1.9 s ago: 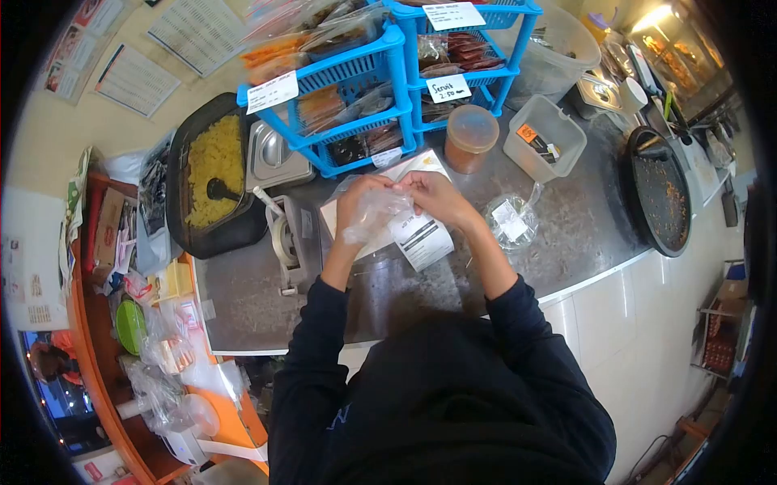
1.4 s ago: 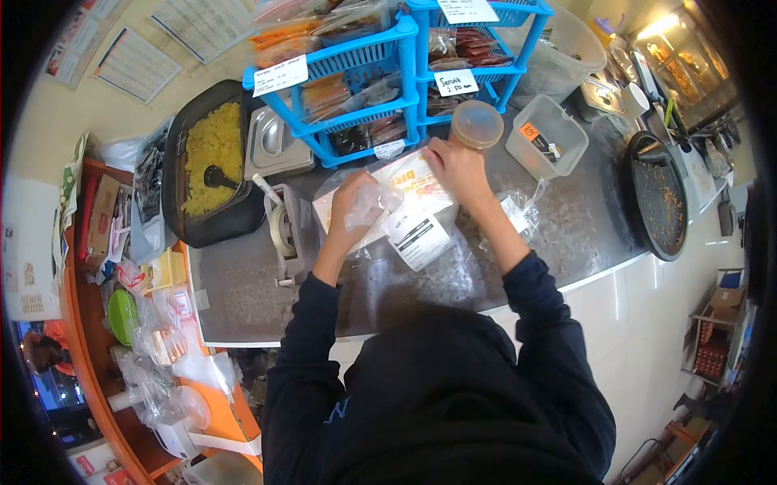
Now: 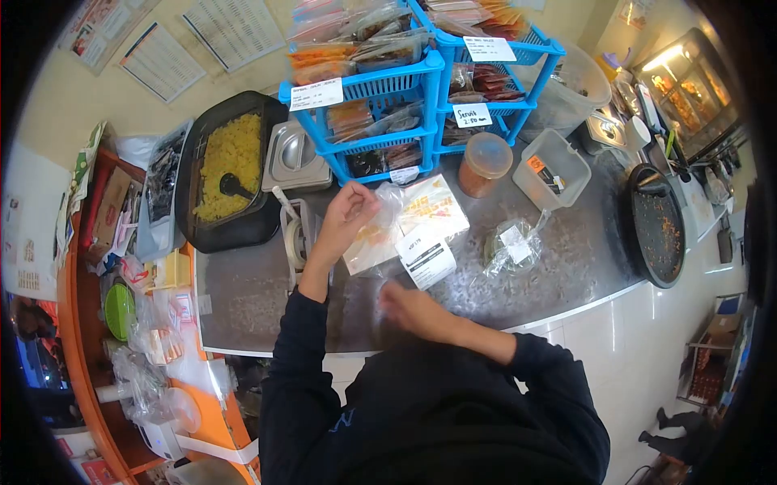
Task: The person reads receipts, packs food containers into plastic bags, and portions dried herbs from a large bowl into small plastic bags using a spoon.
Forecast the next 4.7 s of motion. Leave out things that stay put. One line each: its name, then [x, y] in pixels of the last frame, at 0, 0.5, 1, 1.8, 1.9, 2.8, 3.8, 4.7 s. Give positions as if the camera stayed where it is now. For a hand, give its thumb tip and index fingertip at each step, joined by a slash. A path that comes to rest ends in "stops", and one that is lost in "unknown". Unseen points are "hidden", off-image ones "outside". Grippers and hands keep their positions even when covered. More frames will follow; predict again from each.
food box in clear plastic bag with receipt: [407, 226] [405, 227] [430, 245] [432, 245] [433, 246] [441, 246] [438, 247] [437, 258]
small tied bag of green food: [512, 246] [512, 246] [512, 246] [512, 246] [515, 244] [491, 259] [492, 267] [489, 257]
left hand: [378, 208]/[369, 204] [376, 224]/[380, 198] [401, 230]/[397, 214] [495, 264]/[495, 250] [495, 260]/[494, 247] [497, 250]/[491, 235] [493, 260]/[490, 255] [465, 254]/[474, 241]
right hand: [385, 306]/[383, 299] [396, 214]/[401, 210] [435, 263]/[431, 243] [546, 224]/[554, 232] [538, 230]/[544, 235] [499, 245]/[502, 244] [505, 253]/[505, 247] [457, 266]/[463, 269]

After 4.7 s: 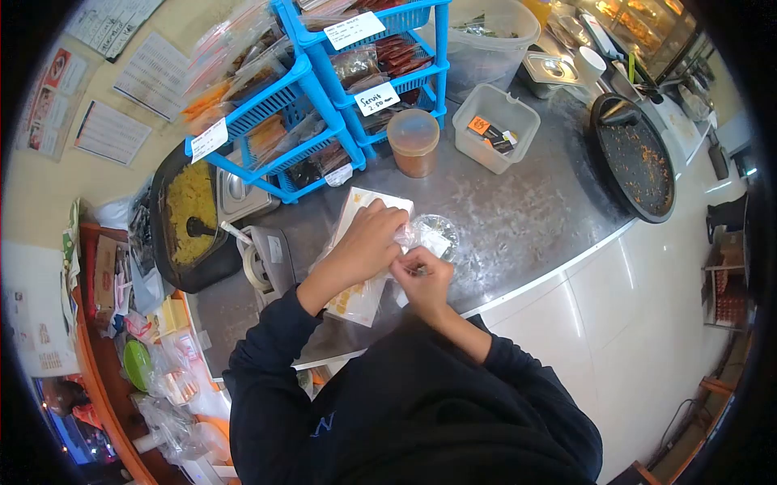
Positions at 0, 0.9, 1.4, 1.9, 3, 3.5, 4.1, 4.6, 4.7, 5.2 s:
food box in clear plastic bag with receipt: [367, 256] [363, 258] [364, 258] [355, 258] [356, 250] [356, 250] [354, 251] [366, 251] [366, 250] [373, 241]
left hand: [395, 244]/[400, 229] [387, 235]/[394, 234] [379, 247]/[387, 243] [404, 243]/[404, 238] [399, 259]/[374, 238] [398, 259]/[369, 246] [396, 261]/[370, 245] [383, 236]/[386, 214] [396, 234]/[402, 212] [411, 219]/[408, 211]
right hand: [392, 258]/[399, 260] [402, 251]/[406, 254] [398, 254]/[402, 256] [414, 275]/[420, 274] [403, 269]/[409, 267] [404, 269]/[409, 268] [401, 270]/[409, 267] [414, 288]/[415, 279] [411, 288]/[411, 279] [411, 284]/[408, 276]

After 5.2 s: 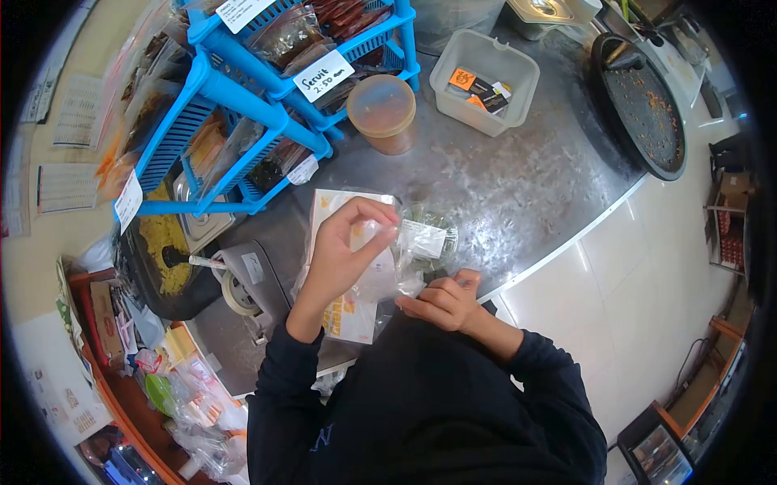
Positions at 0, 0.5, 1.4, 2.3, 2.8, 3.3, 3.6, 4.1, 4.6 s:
food box in clear plastic bag with receipt: [352, 264] [352, 265] [344, 271] [340, 272] [338, 275] [337, 283] [334, 285] [314, 305] [269, 449]
small tied bag of green food: [426, 238] [426, 238] [423, 235] [421, 237] [417, 236] [421, 240] [419, 244] [405, 301] [324, 440]
left hand: [394, 232]/[388, 223] [397, 238]/[392, 238] [392, 262]/[391, 250] [398, 274]/[400, 266] [396, 278]/[395, 273] [380, 257]/[377, 249] [375, 256]/[368, 244] [300, 390]/[262, 382] outside
right hand: [408, 299]/[402, 297] [416, 298]/[407, 296] [404, 288]/[410, 281] [405, 288]/[413, 283] [407, 287]/[417, 279] [392, 281]/[399, 274] [395, 278]/[405, 250] [344, 294]/[351, 287] [196, 475]/[183, 446]

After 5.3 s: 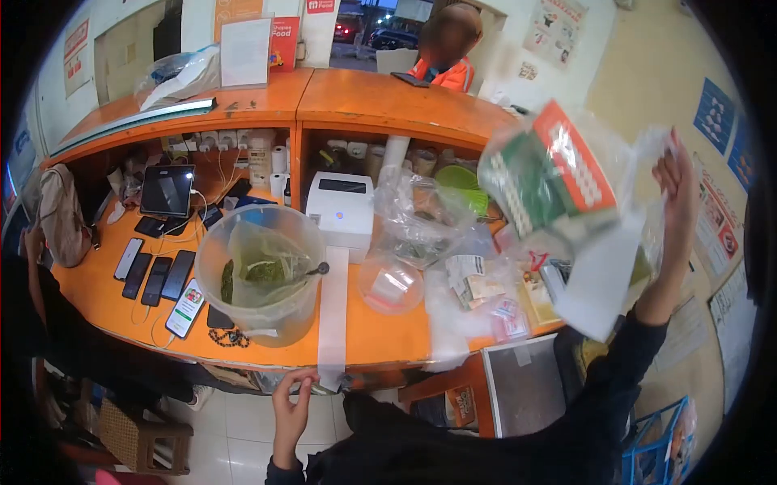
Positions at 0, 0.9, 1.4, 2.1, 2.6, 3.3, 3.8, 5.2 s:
food box in clear plastic bag with receipt: [549, 176] [453, 82] [452, 81] hidden hidden [436, 80] [436, 80] hidden
small tied bag of green food: hidden [483, 115] [470, 100] hidden hidden [440, 90] [440, 90] hidden
long white paper strip: [333, 315] [333, 315] [333, 315] [335, 365] [371, 340] [333, 335] [325, 345] [168, 451]
left hand: [309, 379]/[312, 374] [345, 273]/[321, 266] [353, 286]/[338, 286] [310, 384]/[315, 379] [317, 410]/[322, 403] [342, 405]/[340, 402] [325, 414]/[319, 405] unknown
right hand: [679, 138]/[666, 126] [484, 43]/[493, 57] [475, 54]/[484, 58] [346, 313]/[344, 323] [363, 257]/[366, 270] [346, 225]/[348, 230] [330, 244]/[324, 245] [183, 460]/[169, 406]

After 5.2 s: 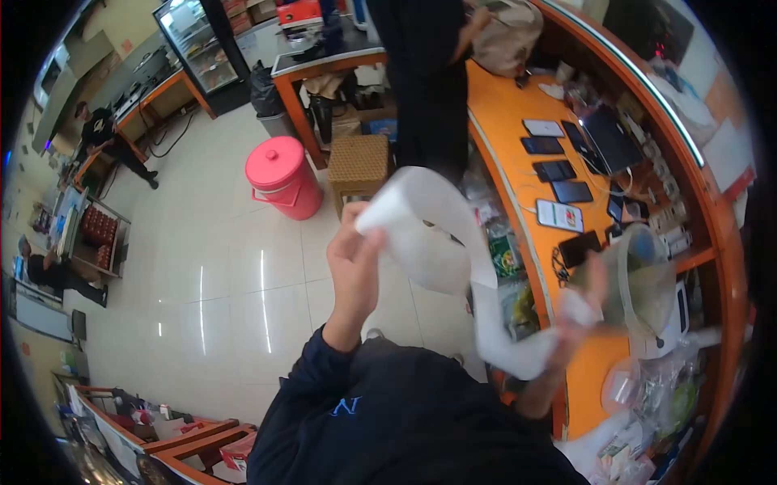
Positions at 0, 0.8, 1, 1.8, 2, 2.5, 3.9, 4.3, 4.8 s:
long white paper strip: [461, 249] [233, 138] [197, 121] [131, 150] [152, 123] [164, 95] [270, 75] [254, 52] hidden
left hand: [391, 242]/[389, 233] [211, 173]/[217, 169] [184, 148]/[189, 143] [134, 146]/[138, 144] [157, 121]/[163, 122] [162, 101]/[171, 99] [223, 65]/[226, 66] [220, 62]/[226, 64] [170, 96]/[177, 96]
right hand: [579, 318]/[580, 274] [231, 109]/[224, 137] [196, 111]/[185, 121] [137, 141]/[137, 125] [145, 129]/[147, 116] [164, 92]/[162, 90] [268, 74]/[280, 73] [248, 59]/[250, 59] [198, 124]/[213, 132]

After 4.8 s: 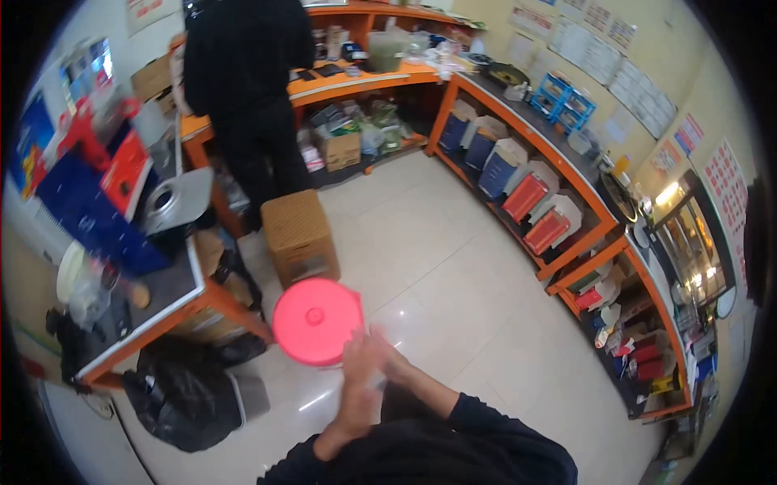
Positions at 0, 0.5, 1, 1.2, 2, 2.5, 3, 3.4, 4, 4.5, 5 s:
small clear zip bags with red seal: hidden hidden hidden hidden [412, 58] [412, 58] [412, 55] [410, 56] [416, 52] [417, 34] [419, 27]
left hand: [384, 394]/[376, 343] [467, 224]/[487, 236] [490, 154]/[497, 148] [464, 136]/[468, 128] [377, 41]/[370, 43] [387, 18]/[376, 18] [412, 18]/[402, 15] [425, 22]/[422, 19] [425, 29]/[423, 29] [421, 36]/[417, 39] [423, 31]/[423, 34]
right hand: [374, 325]/[359, 320] [488, 221]/[483, 201] [478, 139]/[457, 142] [482, 110]/[467, 113] [424, 50]/[425, 48] [410, 64]/[411, 57] [414, 57]/[412, 54] [411, 62]/[409, 58] [418, 54]/[416, 54] [417, 41]/[416, 37] [424, 35]/[424, 33]

